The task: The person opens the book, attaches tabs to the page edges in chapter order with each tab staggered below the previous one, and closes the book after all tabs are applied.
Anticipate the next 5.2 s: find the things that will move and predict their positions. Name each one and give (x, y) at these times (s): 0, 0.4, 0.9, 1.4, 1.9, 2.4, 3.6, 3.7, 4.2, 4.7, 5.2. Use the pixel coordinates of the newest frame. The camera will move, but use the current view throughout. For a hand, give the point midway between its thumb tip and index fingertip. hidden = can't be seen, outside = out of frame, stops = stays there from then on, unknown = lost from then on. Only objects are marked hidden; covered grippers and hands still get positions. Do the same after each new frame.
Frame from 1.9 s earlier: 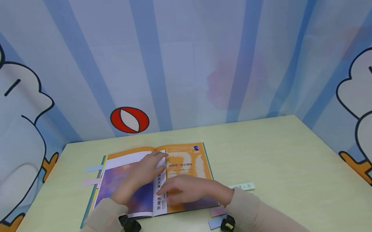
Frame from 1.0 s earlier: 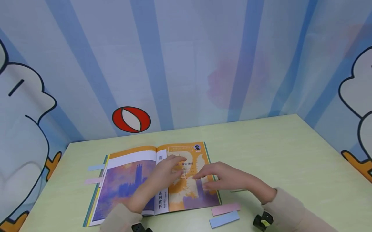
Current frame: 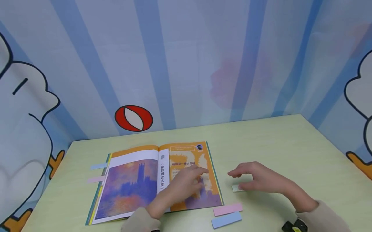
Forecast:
pale green sticky tab pad: (241, 188) (241, 188) (241, 188) (246, 188) (244, 188) (241, 183) (223, 188) (222, 189) (220, 189) (219, 186) (216, 183)
pale green tab with handwriting: (241, 188) (241, 188) (241, 188) (245, 187) (244, 187) (241, 182) (223, 187) (222, 188) (219, 188) (218, 185) (216, 182)
left hand: (205, 172) (218, 172) (226, 180) (232, 183) (232, 184) (229, 179) (211, 185) (210, 185) (208, 185) (208, 183) (207, 180)
right hand: (229, 176) (237, 175) (244, 177) (243, 182) (241, 183) (238, 178) (220, 184) (220, 184) (217, 184) (216, 182) (220, 175)

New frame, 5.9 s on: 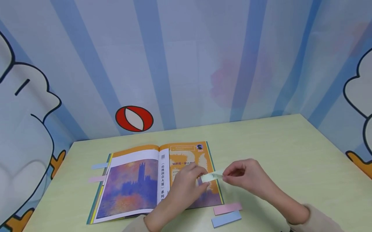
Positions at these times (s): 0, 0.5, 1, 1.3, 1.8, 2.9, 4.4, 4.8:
pale green tab with handwriting: (214, 176) (213, 177) (213, 178) (212, 179) (211, 180) (211, 182) (209, 184) (210, 185)
right hand: (220, 173) (218, 177) (217, 181) (215, 183) (213, 185) (213, 187) stops

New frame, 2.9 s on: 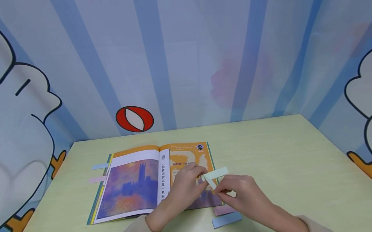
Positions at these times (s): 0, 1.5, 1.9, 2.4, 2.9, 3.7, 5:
pale green sticky tab pad: (215, 174) (214, 174) (214, 174) (214, 176) (222, 181) (237, 193) (237, 197)
pale green tab with handwriting: (211, 182) (210, 185) (211, 185) (212, 187) (220, 172) (220, 169) (220, 169)
left hand: (205, 173) (205, 173) (205, 174) (205, 174) (214, 177) (227, 188) (203, 168)
right hand: (214, 188) (215, 189) (216, 188) (220, 181) (227, 165) (229, 163) (224, 160)

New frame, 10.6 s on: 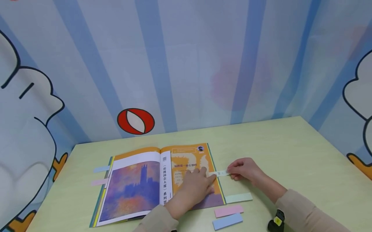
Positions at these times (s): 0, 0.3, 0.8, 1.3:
left hand: (213, 176) (213, 174) (204, 174) (180, 167)

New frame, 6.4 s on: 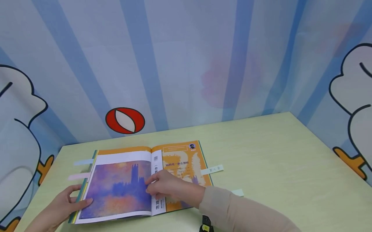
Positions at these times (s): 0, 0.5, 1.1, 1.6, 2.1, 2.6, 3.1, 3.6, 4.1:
illustrated art book: (150, 181) (149, 179) (149, 176) (152, 175) (157, 174) (162, 173) (170, 173) (173, 172) (178, 170)
left hand: (96, 186) (97, 179) (105, 172) (122, 169) (135, 167) (148, 170) (162, 173) (173, 174) (180, 182)
right hand: (148, 183) (134, 180) (115, 173) (111, 168) (122, 161) (138, 156) (155, 154) (170, 154) (188, 158)

